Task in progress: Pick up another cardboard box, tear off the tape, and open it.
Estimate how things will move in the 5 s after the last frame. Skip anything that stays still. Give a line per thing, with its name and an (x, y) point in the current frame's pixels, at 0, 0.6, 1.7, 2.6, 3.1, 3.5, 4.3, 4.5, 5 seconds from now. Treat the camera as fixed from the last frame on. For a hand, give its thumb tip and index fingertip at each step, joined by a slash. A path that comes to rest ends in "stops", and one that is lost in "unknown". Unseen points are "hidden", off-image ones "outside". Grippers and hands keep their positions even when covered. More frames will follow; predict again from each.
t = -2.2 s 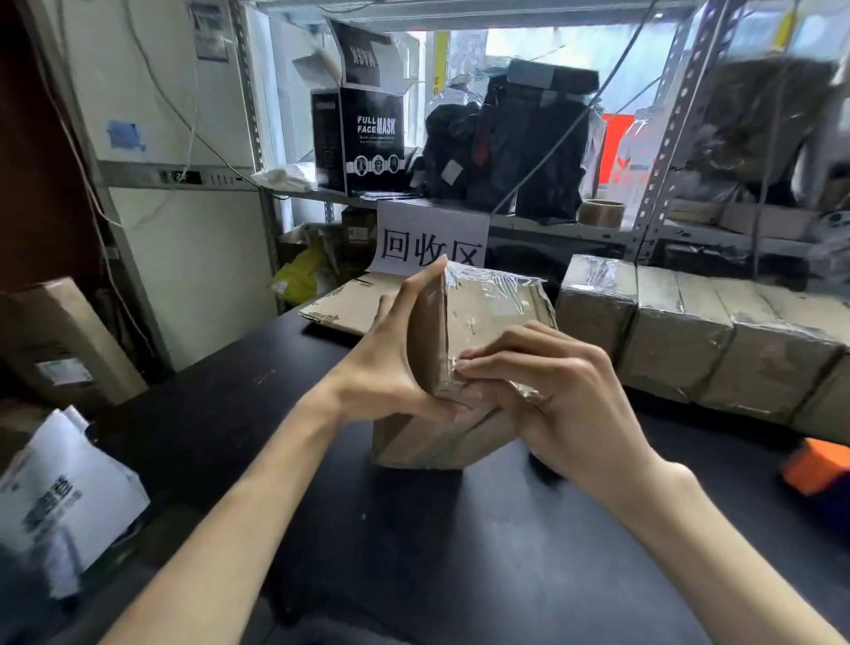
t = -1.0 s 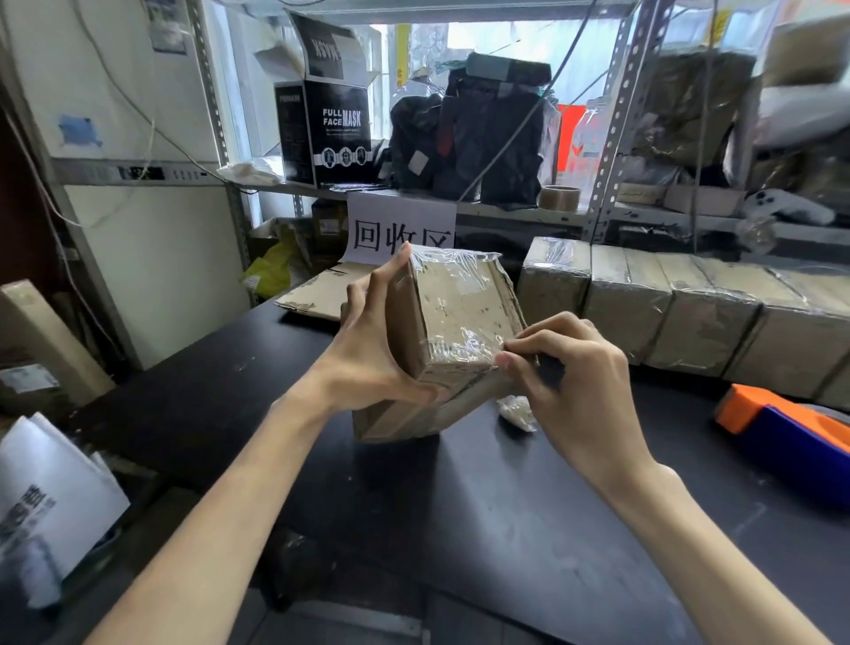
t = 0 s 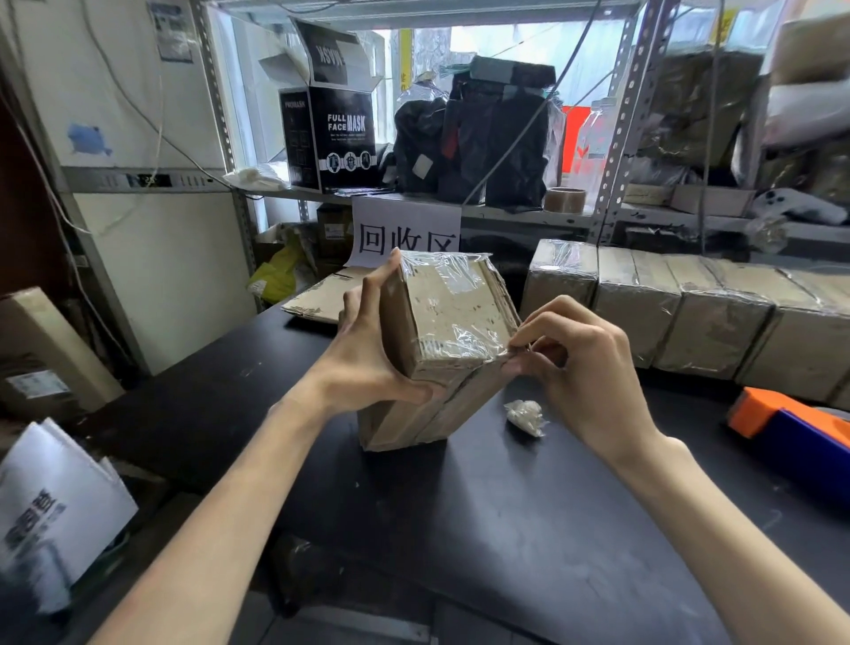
small brown cardboard box: (438, 350) (441, 351) (446, 354) (419, 342) (408, 344) (417, 347) stops
strip of clear packing tape: (475, 347) (474, 348) (472, 342) (489, 341) (495, 337) (508, 356) (520, 344) (521, 340) (495, 354)
left hand: (440, 398)/(403, 245) (442, 399)/(407, 246) (456, 391)/(402, 254) (467, 370)/(408, 235) (470, 378)/(412, 234) (491, 391)/(427, 236) (496, 379)/(431, 237) (496, 379)/(435, 238) (486, 374)/(416, 234)
right hand: (511, 359)/(512, 347) (502, 361)/(521, 351) (485, 334)/(505, 282) (462, 361)/(461, 327) (439, 339)/(462, 321) (485, 341)/(500, 345) (493, 353)/(523, 305) (491, 339)/(503, 312) (504, 362)/(498, 363)

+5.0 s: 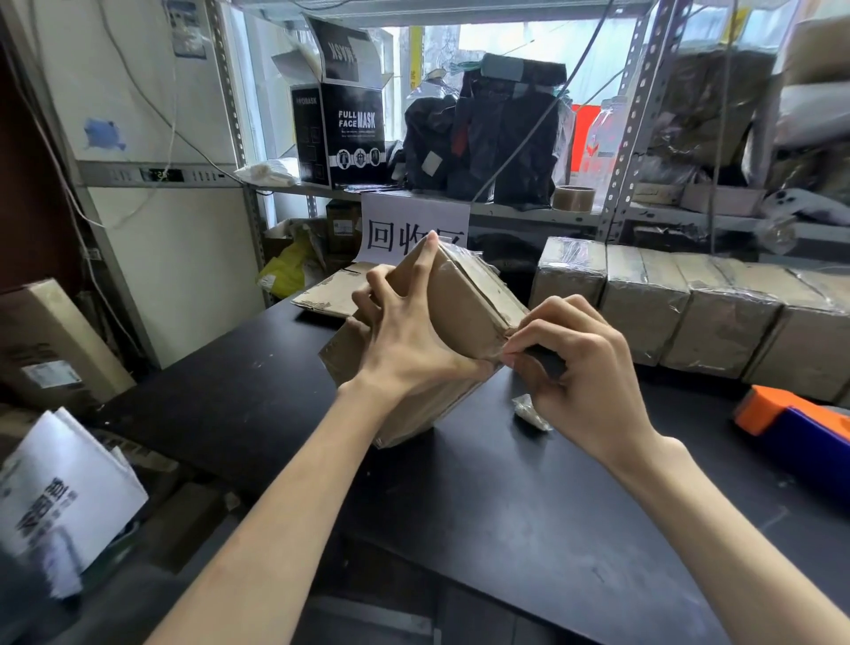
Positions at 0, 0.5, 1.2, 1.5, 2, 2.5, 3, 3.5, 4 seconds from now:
small brown cardboard box: (428, 339) (430, 340) (435, 359) (432, 354) (439, 332) (437, 330) (427, 349) stops
strip of clear packing tape: (507, 346) (520, 300) (479, 326) (481, 344) (508, 379) (515, 347) (495, 316) (480, 322) (489, 360)
strip of clear packing tape: hidden hidden (429, 265) (434, 263) (451, 257) (439, 255) (413, 263) (422, 266) (412, 263)
left hand: (497, 366)/(430, 228) (479, 355)/(402, 232) (458, 366)/(390, 256) (451, 372)/(391, 254) (471, 396)/(413, 258) (463, 387)/(396, 255) (441, 347)/(367, 256) (449, 361)/(379, 257) (452, 339)/(371, 252)
right hand: (516, 353)/(510, 354) (534, 316)/(536, 308) (483, 317)/(543, 307) (505, 330)/(497, 317) (500, 336)/(530, 332) (546, 336)/(537, 342) (530, 319)/(538, 321) (450, 344)/(480, 300) (504, 360)/(510, 360)

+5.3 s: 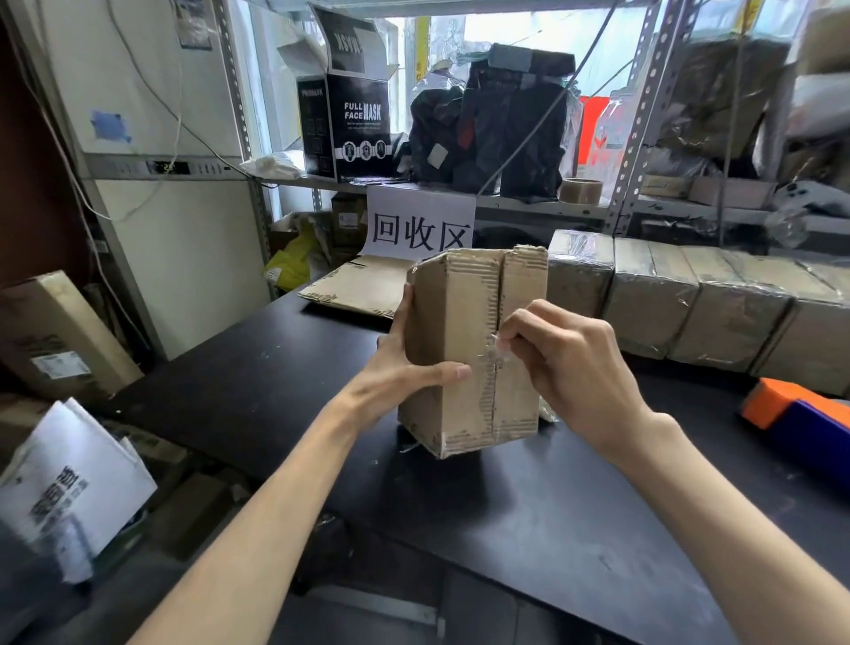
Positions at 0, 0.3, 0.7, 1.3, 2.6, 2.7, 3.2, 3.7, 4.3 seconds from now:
small brown cardboard box: (471, 350) (481, 343) (472, 340) (465, 331) (464, 323) (461, 323) (449, 323) stops
strip of clear packing tape: (495, 348) (500, 356) (499, 365) (498, 384) (495, 382) (494, 387) (486, 371) (515, 360) (541, 353)
left hand: (473, 373)/(419, 279) (481, 351)/(438, 276) (465, 349)/(428, 286) (463, 360)/(430, 289) (466, 352)/(417, 287) (465, 355)/(413, 290) (483, 337)/(400, 297) (456, 318)/(392, 301) (441, 322)/(413, 303)
right hand: (516, 332)/(511, 341) (500, 357)/(513, 344) (491, 363)/(504, 317) (521, 384)/(492, 378) (495, 374)/(498, 371) (515, 384)/(497, 388) (466, 392)/(474, 367) (497, 376)/(530, 383) (544, 355)/(569, 323)

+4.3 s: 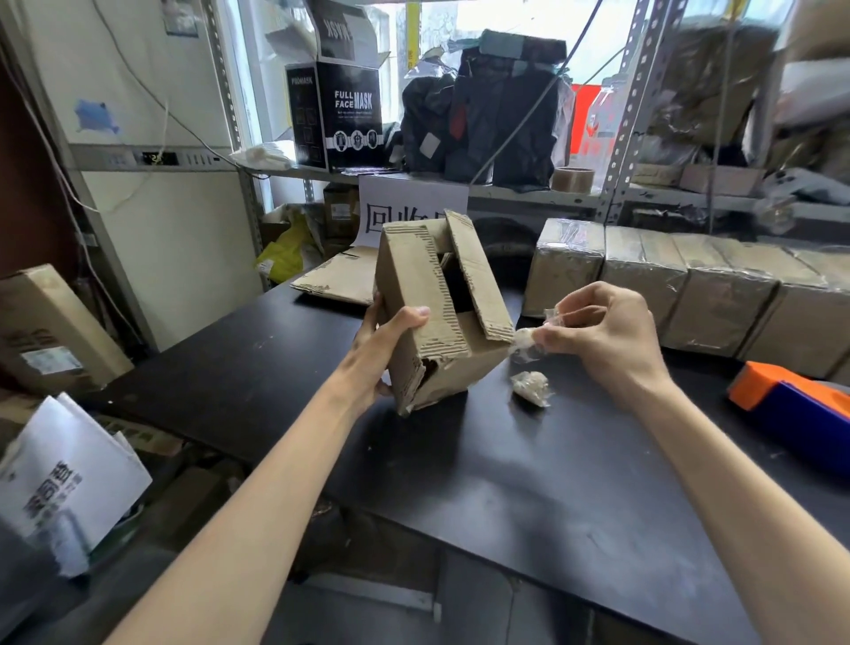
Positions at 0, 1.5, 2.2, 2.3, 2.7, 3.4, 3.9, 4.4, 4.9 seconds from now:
small brown cardboard box: (441, 313) (444, 339) (452, 342) (451, 341) (450, 343) (448, 344) (447, 344) (448, 343) (430, 346)
crumpled ball of tape: (531, 387) hidden (521, 383) (519, 383) (518, 359) (533, 380) (511, 386) stops
strip of clear packing tape: (531, 338) (494, 320) (530, 375) (533, 390) (538, 364) (556, 379) (544, 387) (493, 368) (493, 368)
left hand: (432, 308)/(405, 291) (470, 315)/(433, 285) (465, 315)/(439, 283) (465, 315)/(439, 282) (467, 317)/(438, 282) (467, 317)/(437, 282) (468, 316)/(437, 282) (466, 315)/(437, 282) (429, 291)/(403, 276)
right hand: (534, 339)/(558, 307) (477, 342)/(492, 307) (545, 395)/(535, 400) (530, 397)/(531, 400) (554, 360)/(548, 357) (574, 378)/(559, 369) (565, 366)/(555, 359) (544, 374)/(538, 368) (453, 366)/(468, 332)

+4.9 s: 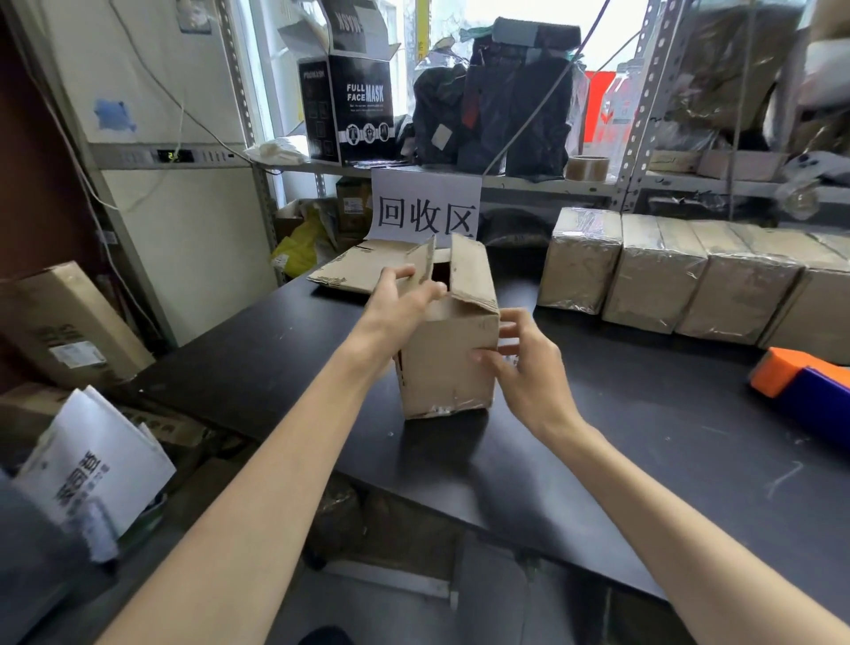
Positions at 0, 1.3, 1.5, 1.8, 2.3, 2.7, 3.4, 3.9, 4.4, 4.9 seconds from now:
small brown cardboard box: (448, 332) (472, 254) (467, 254) (460, 261) (455, 276) (455, 273) (455, 279) (455, 284) (462, 282) (423, 324)
strip of clear packing tape: (444, 408) (445, 313) (445, 306) (452, 299) (448, 311) (450, 313) (462, 261) (455, 244) (479, 247) (489, 289)
left hand: (447, 278)/(419, 265) (450, 276)/(419, 224) (441, 266)/(421, 219) (423, 275)/(417, 232) (414, 296)/(418, 250) (411, 309)/(425, 259) (427, 277)/(424, 250) (429, 257)/(418, 247) (473, 310)/(443, 222) (433, 308)/(459, 258)
right hand: (471, 352)/(485, 319) (461, 330)/(527, 232) (457, 337)/(516, 226) (467, 321)/(511, 230) (463, 319)/(497, 230) (468, 320)/(492, 232) (501, 277)/(519, 230) (511, 266)/(521, 236) (515, 260)/(532, 241) (480, 287)/(489, 257)

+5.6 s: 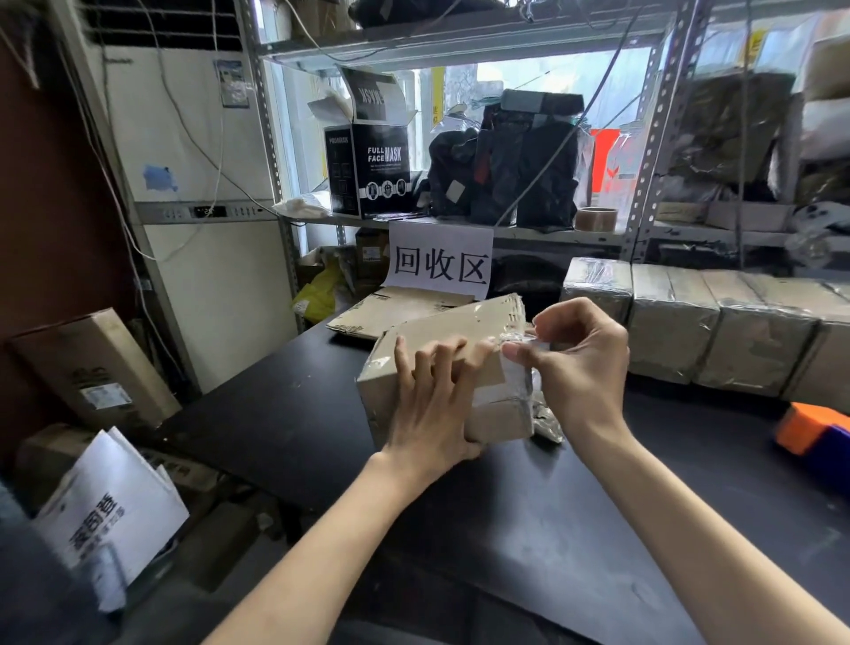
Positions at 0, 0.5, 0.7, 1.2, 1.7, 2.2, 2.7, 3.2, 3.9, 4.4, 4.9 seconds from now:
small brown cardboard box: (449, 372) (450, 384) (453, 380) (452, 373) (444, 380) (450, 381) (458, 371) (470, 360) (447, 349) (443, 346) (438, 341)
strip of clear packing tape: (515, 351) (517, 364) (514, 358) (497, 374) (486, 386) (493, 385) (501, 386) (540, 366) (508, 365) (496, 360) (491, 351)
left hand: (480, 466)/(477, 341) (464, 440)/(485, 332) (458, 433)/(477, 321) (457, 433)/(464, 312) (452, 442)/(450, 328) (451, 445)/(453, 331) (467, 434)/(467, 318) (497, 417)/(470, 309) (478, 402)/(447, 292) (471, 404)/(440, 287) (476, 383)/(425, 276)
right hand: (500, 346)/(532, 324) (540, 362)/(518, 340) (525, 358)/(518, 313) (510, 368)/(508, 355) (494, 375)/(491, 379) (476, 391)/(489, 341) (513, 380)/(506, 382) (516, 366)/(515, 315) (493, 380)/(510, 295) (518, 367)/(518, 349) (517, 365)/(517, 314)

